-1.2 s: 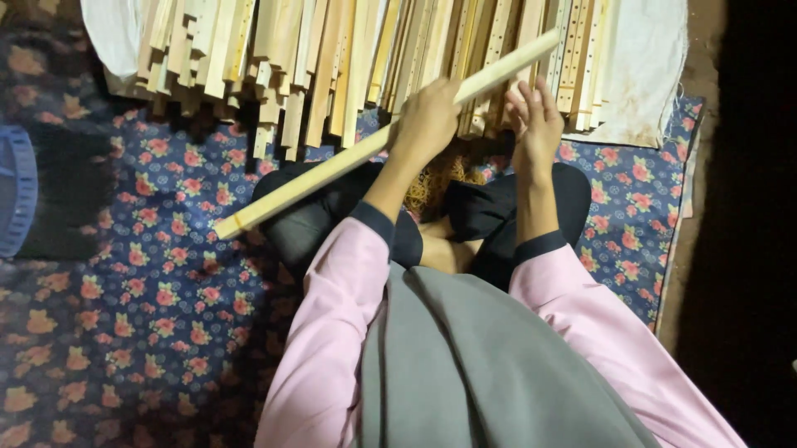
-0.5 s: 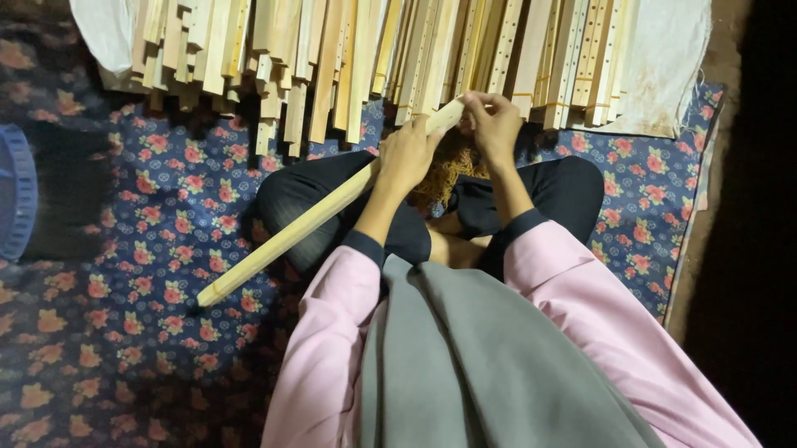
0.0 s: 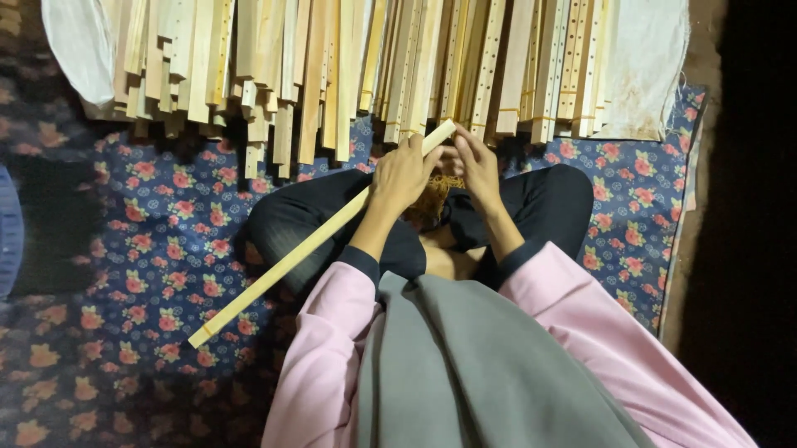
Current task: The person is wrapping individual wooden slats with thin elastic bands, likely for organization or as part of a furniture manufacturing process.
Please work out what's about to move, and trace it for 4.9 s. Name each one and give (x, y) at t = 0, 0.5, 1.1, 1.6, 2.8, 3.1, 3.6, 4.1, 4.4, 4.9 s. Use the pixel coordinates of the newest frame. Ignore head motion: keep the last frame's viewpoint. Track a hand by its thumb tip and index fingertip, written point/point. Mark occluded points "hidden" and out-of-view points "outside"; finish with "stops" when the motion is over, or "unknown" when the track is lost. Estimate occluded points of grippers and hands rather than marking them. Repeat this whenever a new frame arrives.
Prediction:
bundle of wooden slats: (324, 233) (330, 241) (324, 249) (330, 245) (323, 256) (335, 255) (330, 266) stops
thin yellow rubber band: hidden hidden (456, 177) (444, 195) (455, 207) (460, 202) (459, 215) (456, 212) (453, 218) (461, 223)
left hand: (435, 150)/(418, 148) (430, 153)/(425, 160) (432, 178)/(431, 182) (434, 185)/(437, 186) (429, 177)/(426, 180) (446, 204)/(443, 202) (452, 229)/(448, 233) (438, 215)/(440, 226) (443, 223)/(441, 230) (449, 228)/(444, 235)
right hand: (457, 143)/(452, 133) (462, 170)/(465, 170) (466, 166)/(467, 164) (457, 176)/(459, 176) (492, 240)/(480, 226) (477, 195)/(473, 185) (449, 201)/(436, 194) (451, 235)/(459, 188) (460, 240)/(455, 209) (458, 238)/(454, 216)

